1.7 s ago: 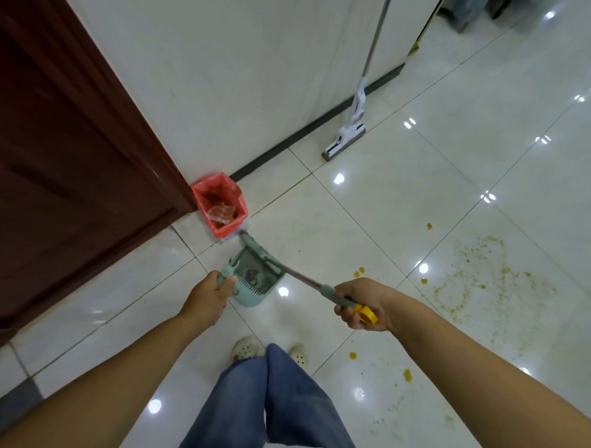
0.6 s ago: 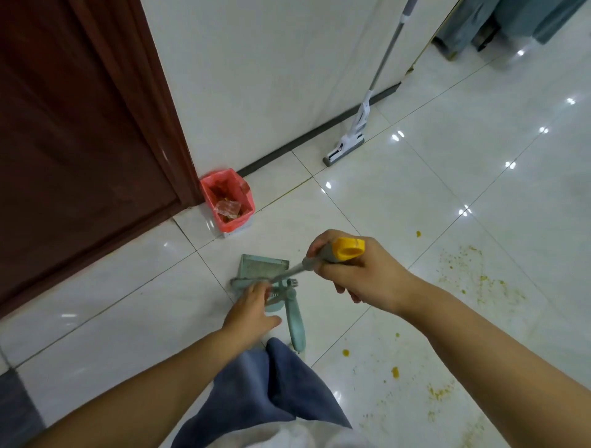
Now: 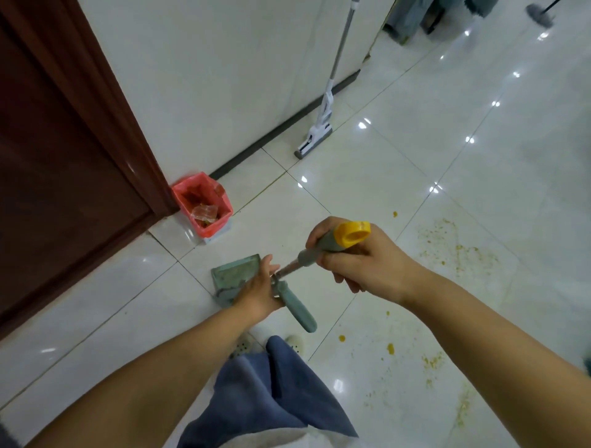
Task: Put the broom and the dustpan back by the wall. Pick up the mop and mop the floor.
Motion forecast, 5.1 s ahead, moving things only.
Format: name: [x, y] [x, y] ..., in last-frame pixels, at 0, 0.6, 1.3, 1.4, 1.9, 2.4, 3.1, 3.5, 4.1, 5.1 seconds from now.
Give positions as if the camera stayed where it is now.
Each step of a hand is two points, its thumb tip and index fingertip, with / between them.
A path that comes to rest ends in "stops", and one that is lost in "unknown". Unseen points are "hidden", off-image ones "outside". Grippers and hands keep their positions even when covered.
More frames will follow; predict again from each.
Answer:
green broom with yellow-tipped handle: [282, 272] [265, 274] [283, 270] [284, 271] [248, 259] [164, 217] [136, 223] [148, 205] hidden hidden
green long-handled dustpan: [236, 278] [233, 280] [240, 278] [243, 277] [238, 266] [212, 263] [184, 249] [202, 226] hidden hidden
white and grey sponge mop: [343, 44] [343, 44] [343, 44] [343, 44] [343, 44] [343, 44] [343, 44] [343, 44] [343, 44] outside
left hand: [289, 300]/[270, 255] [283, 298]/[264, 273] [290, 296]/[281, 284] [290, 295]/[281, 284] [257, 276]/[254, 265] [196, 231]/[175, 227] [172, 236]/[138, 240] [246, 185]/[245, 173] [358, 71]/[359, 65] outside
right hand: [317, 256]/[309, 251] [295, 257]/[287, 251] [311, 251]/[301, 246] [311, 253]/[301, 248] [316, 233]/[304, 215] [307, 253]/[296, 252] [296, 230]/[286, 231] [333, 187]/[323, 189] [434, 96]/[423, 98] [455, 5]/[447, 4]

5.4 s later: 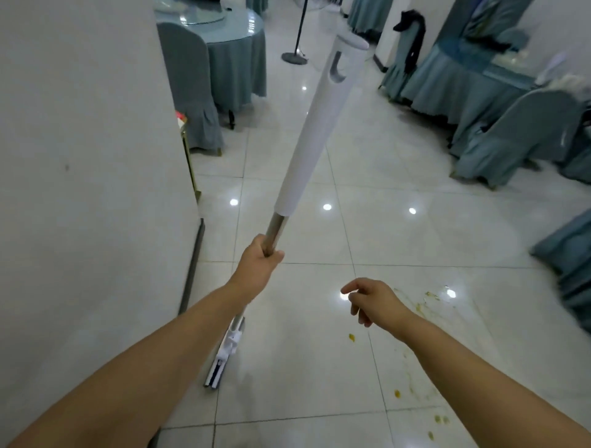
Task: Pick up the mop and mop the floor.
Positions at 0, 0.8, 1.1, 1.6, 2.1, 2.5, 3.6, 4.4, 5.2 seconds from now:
white and grey sponge mop: [251, 288] outside outside outside [471, 421] outside outside outside outside
left hand: [281, 252]/[272, 253] outside outside outside [465, 432]/[458, 432] outside outside outside outside
right hand: [355, 298]/[343, 296] outside outside outside outside outside outside outside unknown

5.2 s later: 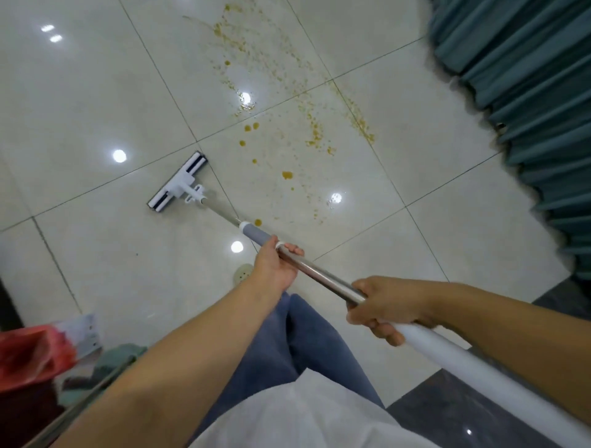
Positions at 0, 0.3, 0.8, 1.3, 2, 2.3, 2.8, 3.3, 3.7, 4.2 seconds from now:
white and grey sponge mop: [258, 236] [155, 174] [127, 155] [287, 248] [129, 281] [38, 277] [172, 291] [382, 298] [366, 250] [226, 145]
left hand: [281, 235]/[287, 241] [183, 180]/[184, 186] [155, 161]/[161, 169] [303, 231]/[309, 240] [148, 262]/[164, 267] [69, 258]/[83, 265] [193, 267]/[205, 274] [387, 275]/[397, 283] [371, 239]/[379, 247] [234, 148]/[237, 160]
right hand: [350, 324]/[354, 314] [213, 233]/[225, 233] [174, 198]/[193, 209] [409, 281]/[401, 275] [218, 307]/[228, 302] [114, 301]/[119, 295] [248, 316]/[258, 317] [489, 348]/[499, 349] [451, 311]/[460, 309] [251, 194]/[259, 199]

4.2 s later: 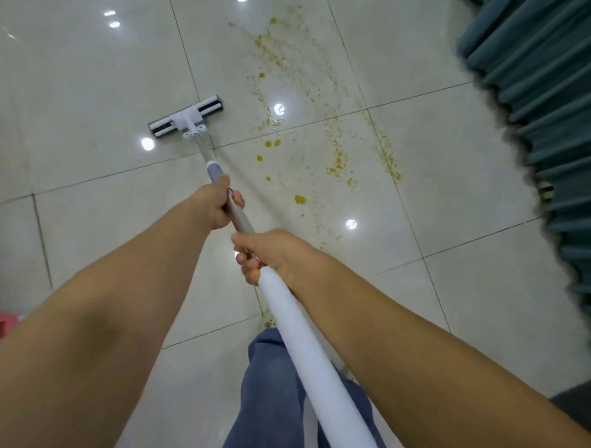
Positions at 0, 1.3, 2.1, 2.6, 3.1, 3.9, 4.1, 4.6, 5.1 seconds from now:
white and grey sponge mop: [216, 174] outside [328, 230] [336, 178] [482, 371] [565, 354] [533, 248] [499, 120] outside
left hand: [231, 174]/[231, 189] outside [328, 232]/[328, 244] [338, 187]/[336, 196] [465, 361]/[470, 379] [546, 351]/[563, 372] [512, 255]/[523, 269] [471, 140]/[477, 146] [577, 218]/[587, 229]
right hand: [230, 242]/[238, 252] outside [341, 315]/[345, 333] [355, 245]/[360, 259] outside outside outside [541, 172]/[542, 184] outside

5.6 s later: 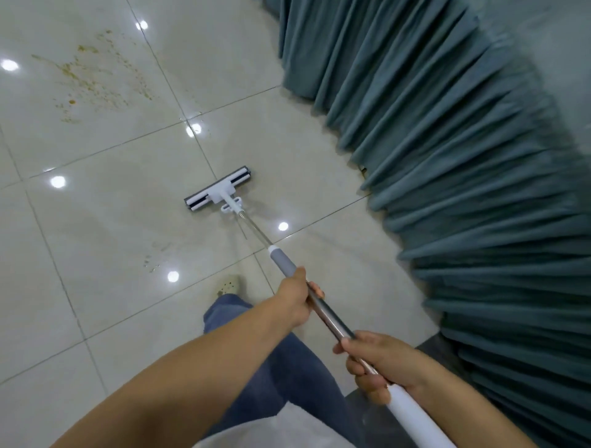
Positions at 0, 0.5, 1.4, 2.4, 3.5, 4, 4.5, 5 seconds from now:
white and grey sponge mop: [284, 262] [226, 147] [250, 125] [285, 358] [71, 395] outside outside outside
left hand: [306, 268]/[312, 280] [246, 161]/[249, 168] [262, 144]/[263, 150] [301, 339]/[311, 353] [119, 364]/[121, 377] outside outside outside
right hand: [338, 346]/[336, 355] [256, 191]/[256, 202] [279, 164]/[279, 174] outside outside outside outside outside

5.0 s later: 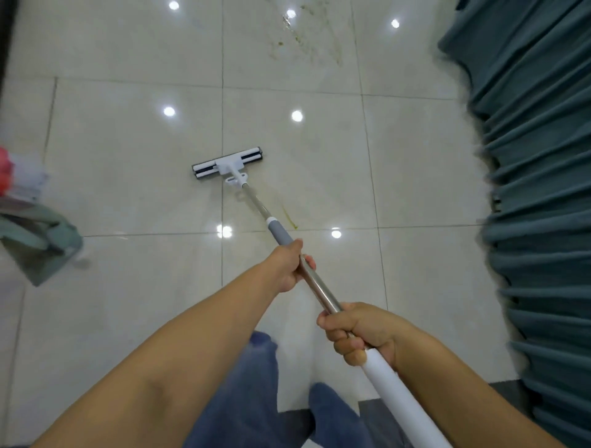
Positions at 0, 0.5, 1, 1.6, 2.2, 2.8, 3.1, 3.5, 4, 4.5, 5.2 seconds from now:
white and grey sponge mop: [280, 233] [230, 150] [325, 274] [358, 326] [352, 365] outside outside outside [320, 255] [258, 87] [223, 106]
left hand: [301, 242]/[302, 252] [247, 169]/[245, 175] [338, 287]/[340, 298] [375, 331]/[371, 335] [382, 386]/[374, 389] outside outside outside [330, 261]/[328, 270] [278, 116]/[275, 119] [245, 137]/[243, 141]
right hand: [318, 327]/[327, 328] [232, 215]/[240, 217] [367, 385]/[376, 392] outside unknown

